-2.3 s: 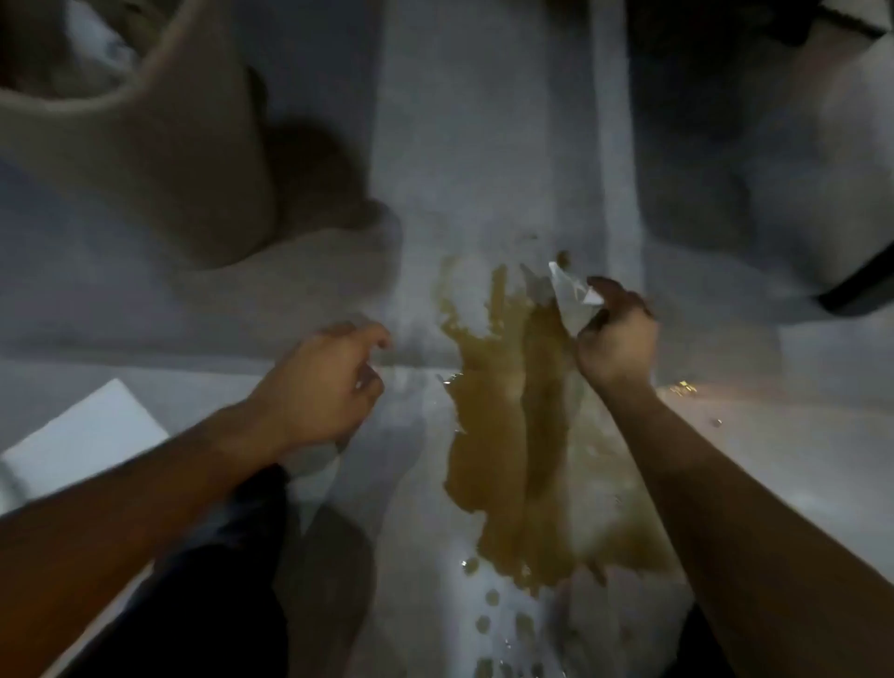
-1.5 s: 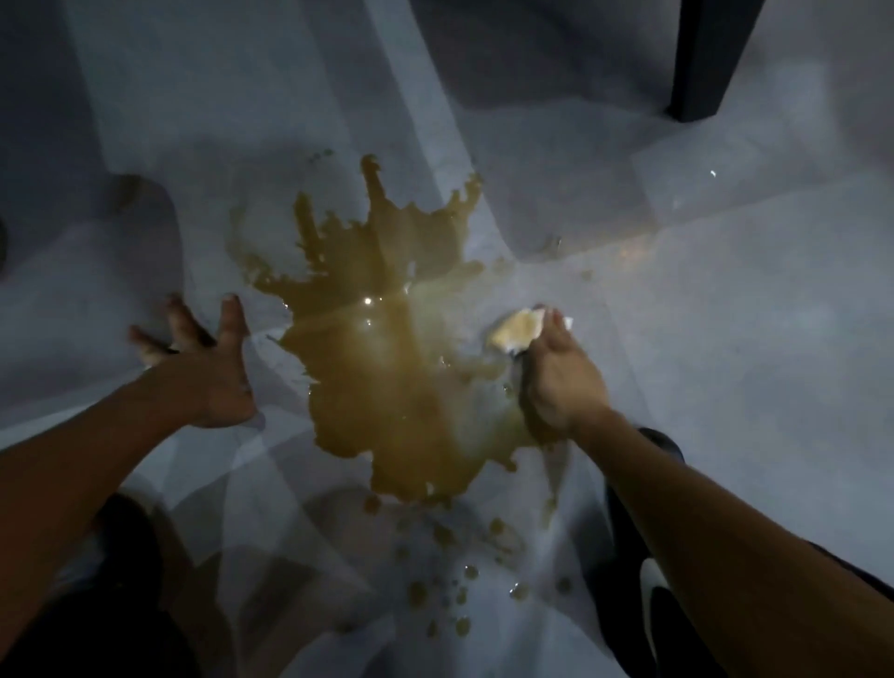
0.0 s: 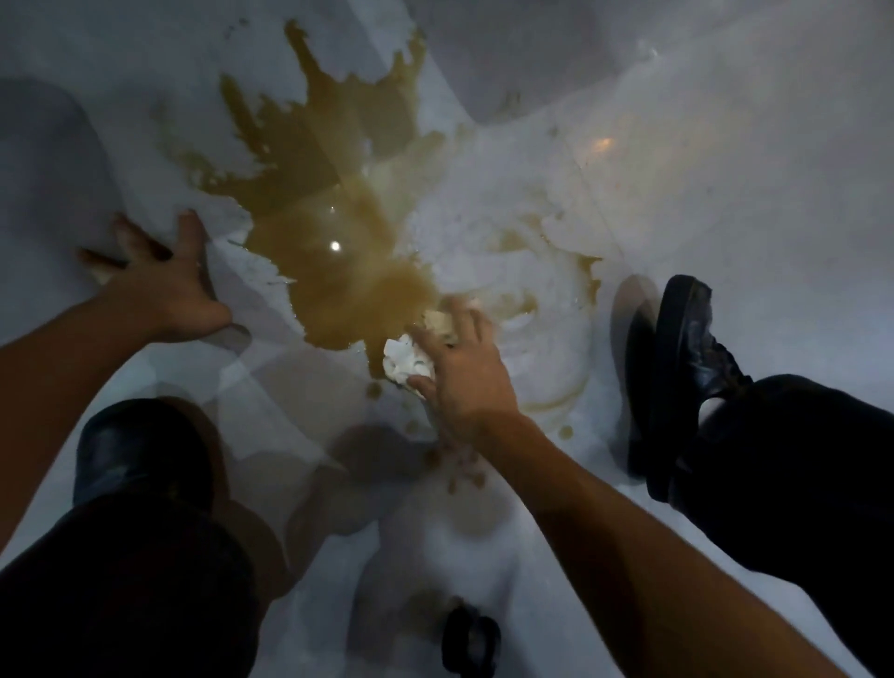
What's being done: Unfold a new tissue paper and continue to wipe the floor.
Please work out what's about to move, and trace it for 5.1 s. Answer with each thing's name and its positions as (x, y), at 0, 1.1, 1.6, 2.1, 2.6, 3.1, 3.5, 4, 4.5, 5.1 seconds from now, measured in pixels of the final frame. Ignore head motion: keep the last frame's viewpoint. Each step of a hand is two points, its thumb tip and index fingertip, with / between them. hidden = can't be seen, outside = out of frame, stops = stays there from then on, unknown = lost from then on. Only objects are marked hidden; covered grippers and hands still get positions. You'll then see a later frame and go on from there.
crumpled tissue paper: (419, 350) (402, 341) (481, 326) (535, 326) (537, 304) (571, 303) (395, 315) (384, 163) (374, 371) (414, 361)
left hand: (242, 307)/(192, 204) (234, 310)/(190, 209) (244, 301)/(202, 220) (263, 383)/(202, 256) (262, 381)/(200, 258) (262, 382)/(198, 258) (267, 385)/(200, 252) (266, 377)/(189, 244) stops
right hand: (412, 370)/(417, 318) (414, 358)/(397, 339) (476, 355)/(449, 347) (544, 344)/(533, 324) (544, 315)/(534, 299) (581, 319)/(570, 303) (417, 327)/(394, 304) (385, 197)/(368, 181) (372, 395)/(373, 381) (418, 368)/(409, 369)

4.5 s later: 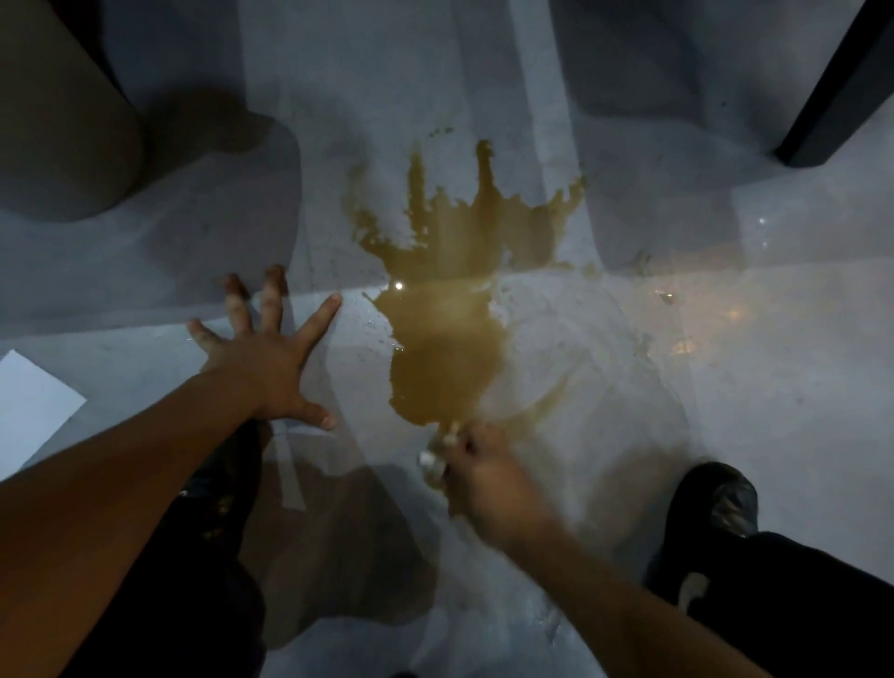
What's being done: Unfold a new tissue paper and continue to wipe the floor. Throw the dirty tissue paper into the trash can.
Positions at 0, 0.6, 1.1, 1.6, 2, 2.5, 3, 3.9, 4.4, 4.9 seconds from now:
crumpled tissue paper: (439, 456) (478, 460) (480, 267) (456, 273) (524, 216) outside hidden hidden hidden hidden
flattened white tissue roll: (28, 412) (28, 412) (28, 412) (28, 412) (28, 412) (28, 412) (28, 412) outside outside outside
left hand: (348, 429)/(336, 287) (348, 429)/(336, 285) (346, 429)/(335, 285) (344, 426)/(332, 286) (327, 340)/(296, 257) (38, 303)/(28, 286) outside outside outside outside
right hand: (429, 479)/(434, 465) (480, 469)/(470, 465) (463, 335)/(452, 298) (467, 305)/(452, 301) (503, 215)/(507, 200) outside outside outside/(16, 386) (147, 257)/(146, 249) (206, 212)/(201, 190)

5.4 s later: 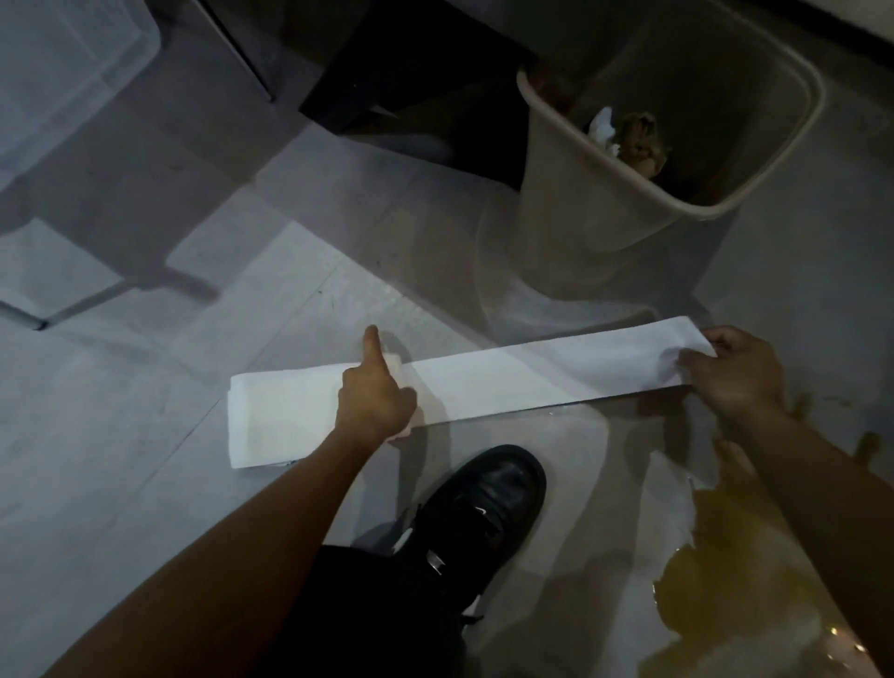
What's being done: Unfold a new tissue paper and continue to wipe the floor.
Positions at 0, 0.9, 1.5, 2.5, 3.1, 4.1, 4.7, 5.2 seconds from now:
folded tissue paper: hidden (486, 348) (448, 366) (475, 357) (433, 368) (551, 368) (787, 467) outside
flattened white tissue roll: (310, 414) (255, 415) (234, 417) (246, 418) (246, 419) (247, 417) (470, 415) (470, 415)
left hand: (409, 388)/(368, 323) (154, 423)/(140, 396) (304, 394)/(248, 348) (263, 409)/(227, 378) (262, 409)/(229, 379) (266, 415)/(220, 375) (577, 423)/(583, 389) (727, 574)/(749, 492)
right hand: (682, 351)/(688, 340) (400, 361)/(421, 351) (469, 363)/(479, 357) (459, 362)/(494, 338) (423, 382)/(465, 344) (557, 369)/(567, 361) (809, 473)/(806, 460) outside

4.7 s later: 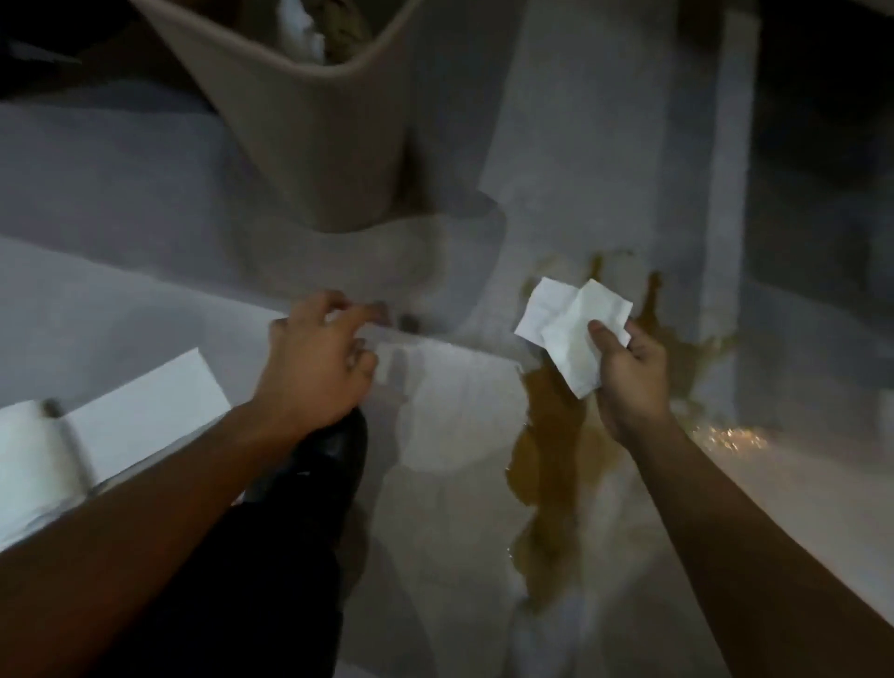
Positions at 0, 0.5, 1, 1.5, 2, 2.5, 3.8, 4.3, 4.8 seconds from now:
folded tissue paper: (576, 326) (771, 450) (633, 431) (583, 392) (625, 420) (534, 500) (690, 414) (615, 424) (603, 390)
left hand: (368, 355)/(376, 317) (555, 439)/(561, 360) (491, 478)/(506, 341) (477, 482)/(491, 335) (472, 486)/(492, 336) (474, 492)/(494, 339) (475, 492)/(496, 340) stops
right hand: (592, 324)/(587, 314) (797, 487)/(801, 454) (591, 461)/(613, 428) (581, 423)/(583, 389) (624, 446)/(635, 412) (527, 546)/(527, 502) (709, 432)/(705, 422) (641, 440)/(634, 417) (616, 411)/(610, 391)

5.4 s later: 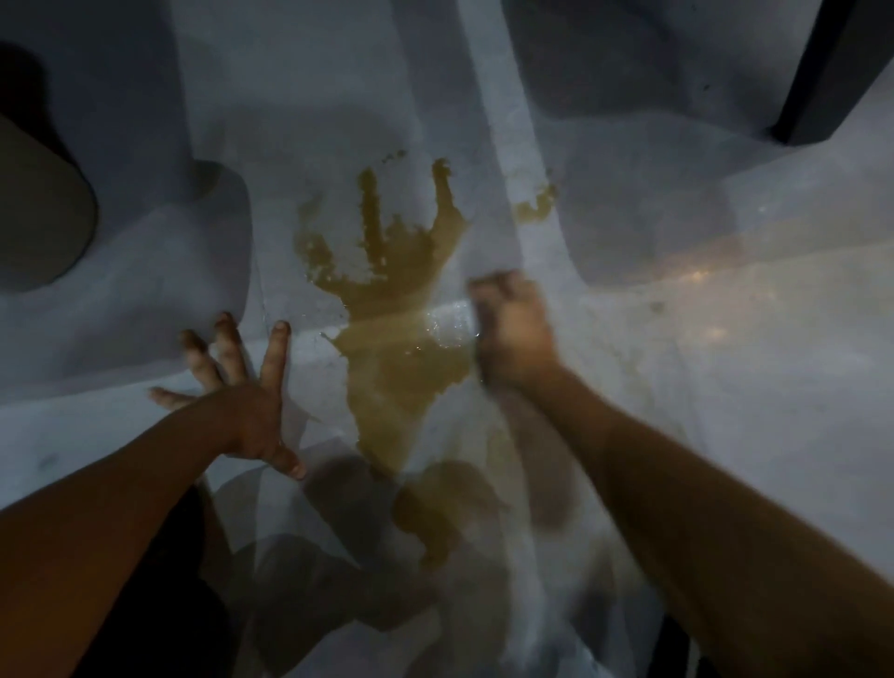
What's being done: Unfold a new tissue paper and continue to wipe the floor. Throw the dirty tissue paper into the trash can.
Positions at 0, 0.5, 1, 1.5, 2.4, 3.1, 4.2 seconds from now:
folded tissue paper: (483, 319) (463, 377) (425, 363) (400, 462) (430, 321) outside hidden
left hand: (313, 491)/(274, 324) (311, 487)/(270, 322) (309, 486)/(272, 321) (309, 480)/(276, 323) (310, 471)/(273, 328) outside outside
right hand: (481, 334)/(472, 309) (521, 359)/(518, 341) (431, 379)/(422, 350) (396, 482)/(393, 479) (444, 330)/(432, 311) outside outside

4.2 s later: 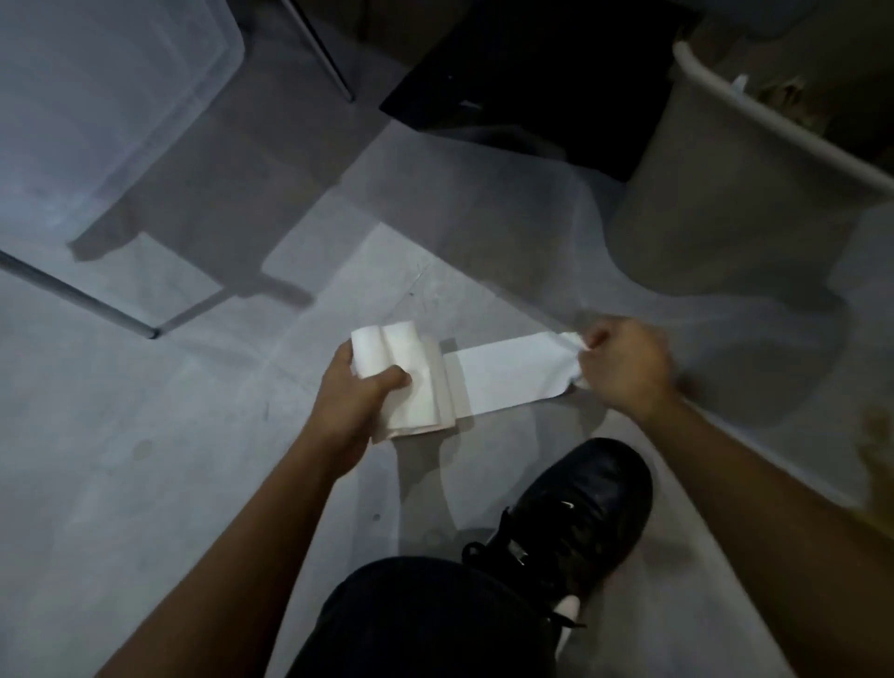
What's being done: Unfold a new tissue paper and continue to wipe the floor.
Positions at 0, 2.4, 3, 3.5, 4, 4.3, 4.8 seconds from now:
flattened white tissue roll: (401, 379) hidden (352, 432) (406, 394) (399, 428) (404, 431) (383, 433)
bunched white tissue paper: (538, 366) hidden (571, 402) (656, 366) (741, 372) (660, 365) (545, 396)

